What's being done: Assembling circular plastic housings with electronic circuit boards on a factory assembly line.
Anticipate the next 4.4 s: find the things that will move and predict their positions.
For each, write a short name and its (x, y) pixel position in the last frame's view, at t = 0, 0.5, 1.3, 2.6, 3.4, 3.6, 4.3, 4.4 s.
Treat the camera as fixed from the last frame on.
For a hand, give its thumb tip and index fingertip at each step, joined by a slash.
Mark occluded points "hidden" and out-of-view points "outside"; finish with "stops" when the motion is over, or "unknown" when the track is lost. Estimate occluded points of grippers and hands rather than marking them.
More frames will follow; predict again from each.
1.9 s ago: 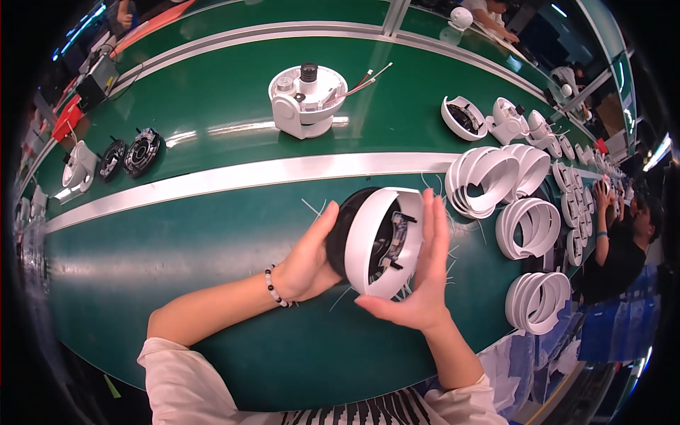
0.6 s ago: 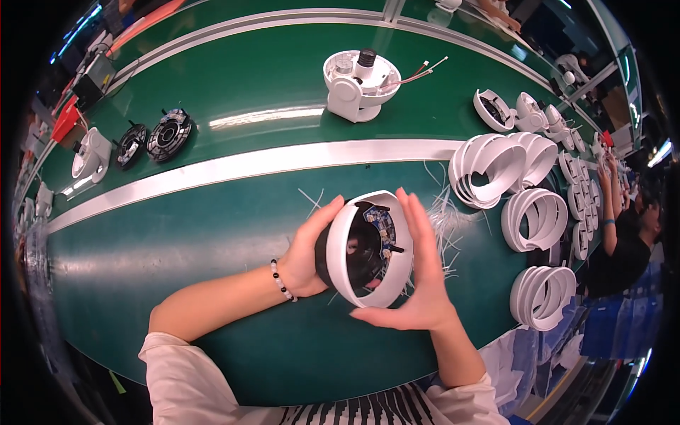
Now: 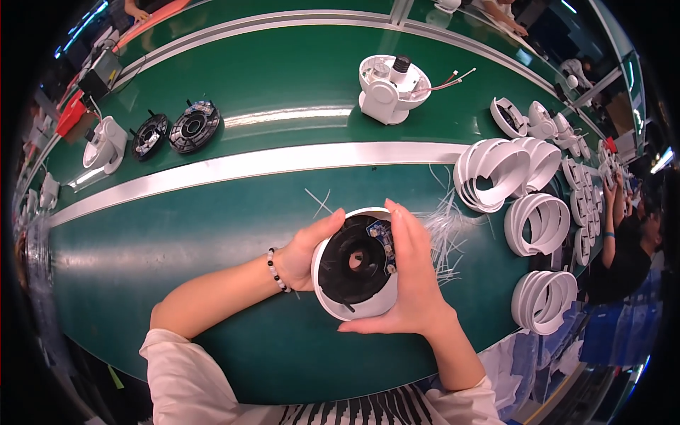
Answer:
black disc with circuit board: (357, 259) (325, 273) (291, 267) (279, 102) (249, 105) stops
white plastic housing ring: (358, 263) (328, 273) (295, 269) (282, 100) (253, 104) stops
black disc with circuit board: (194, 127) (194, 127) (194, 127) (194, 127) (162, 146) (110, 231) (76, 257) (76, 257)
black disc with circuit board: (150, 136) (150, 136) (150, 136) (150, 136) (150, 136) (150, 136) (204, 121) (201, 125)
white plastic housing ring: (500, 173) (500, 173) (500, 173) (430, 175) (217, 350) (198, 359) (188, 354) (190, 352)
left hand: (331, 203)/(381, 231) (325, 202)/(363, 239) (286, 207)/(325, 229) (319, 94)/(302, 88) (183, 128)/(188, 103) (124, 218)/(132, 200) (204, 121)/(201, 99) (197, 126)/(199, 109)
right hand: (350, 320)/(395, 210) (320, 328)/(364, 218) (327, 296)/(337, 285) (441, 137)/(448, 140) (241, 402)/(229, 391) (231, 398)/(218, 388) (205, 404)/(191, 387) (204, 417)/(188, 391)

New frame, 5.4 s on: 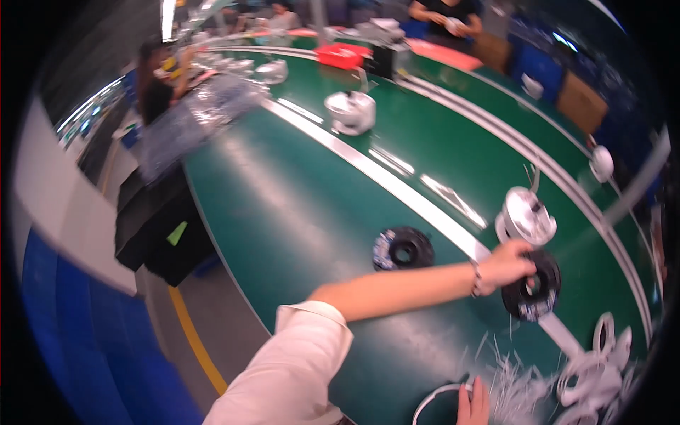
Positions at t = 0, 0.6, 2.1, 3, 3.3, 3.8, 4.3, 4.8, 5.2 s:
black disc with circuit board: (403, 252) (403, 252) (403, 252) (403, 252) (403, 252) (375, 233) (357, 234) (416, 204) (432, 205)
black disc with circuit board: (531, 285) (531, 333) (525, 363) (530, 233) stops
white plastic housing ring: (448, 412) (538, 367) (529, 367) (532, 235) stops
white plastic housing ring: (582, 377) (582, 377) (582, 377) (566, 361) (583, 362) (418, 379) (392, 372) (369, 364) (367, 346)
left hand: (533, 270)/(541, 261) (522, 312)/(530, 310) (498, 303)/(509, 331) (507, 198)/(510, 202) (509, 197)/(500, 188) (369, 218)/(378, 197) (361, 225)/(369, 206) (414, 195)/(414, 191) (417, 208)/(421, 198)
right hand: outside/(468, 386) (515, 386)/(568, 353) (451, 382)/(529, 337) (592, 340)/(598, 339) (613, 347)/(607, 349) outside/(427, 416) (387, 406)/(427, 376) (339, 394)/(391, 340) (334, 363)/(411, 309)

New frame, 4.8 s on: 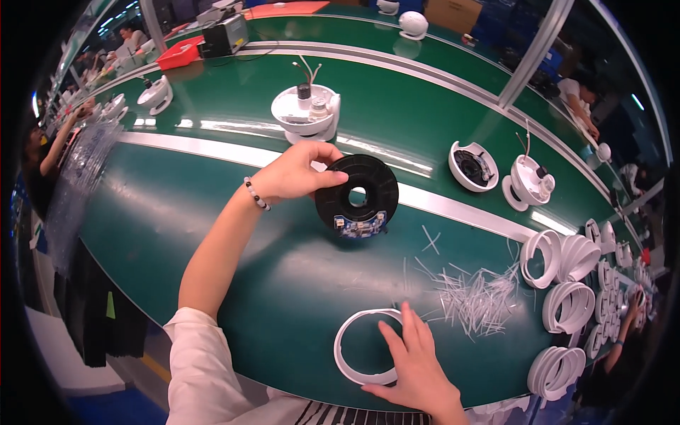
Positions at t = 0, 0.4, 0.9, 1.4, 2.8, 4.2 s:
black disc with circuit board: (357, 197) (376, 194) (401, 257) (369, 264) (304, 233) (248, 233)
white plastic housing ring: (374, 346) (363, 328) (421, 263) (380, 258) (291, 227) (228, 224)
left hand: (346, 178)/(344, 173) (354, 190)/(354, 176) (371, 220)/(414, 225) (360, 205)/(399, 236) (285, 207)/(332, 220) (247, 184)/(272, 207)
right hand: (368, 390)/(386, 324) (348, 370)/(393, 294) (384, 310)/(472, 241) (351, 314)/(437, 227) (268, 277)/(351, 194) (228, 287)/(278, 185)

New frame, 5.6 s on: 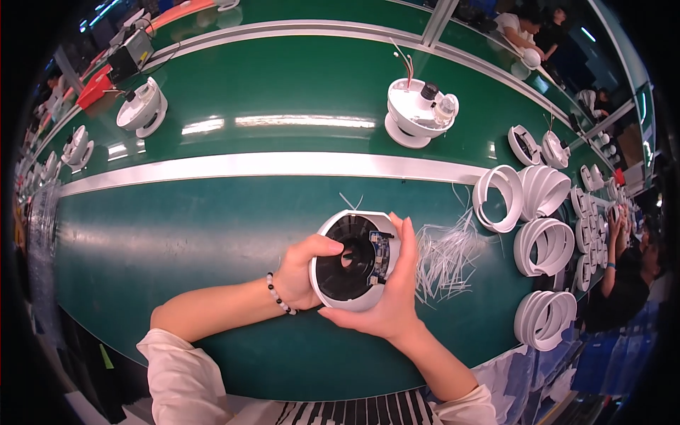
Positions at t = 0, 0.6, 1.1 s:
black disc with circuit board: (350, 258) (287, 131) (234, 112)
white plastic housing ring: (355, 261) (290, 130) (236, 110)
left hand: (339, 245)/(374, 238) (263, 116)/(270, 117) (310, 128)/(311, 97)
right hand: (328, 307)/(407, 219) (278, 369)/(257, 341) (240, 382)/(222, 372)

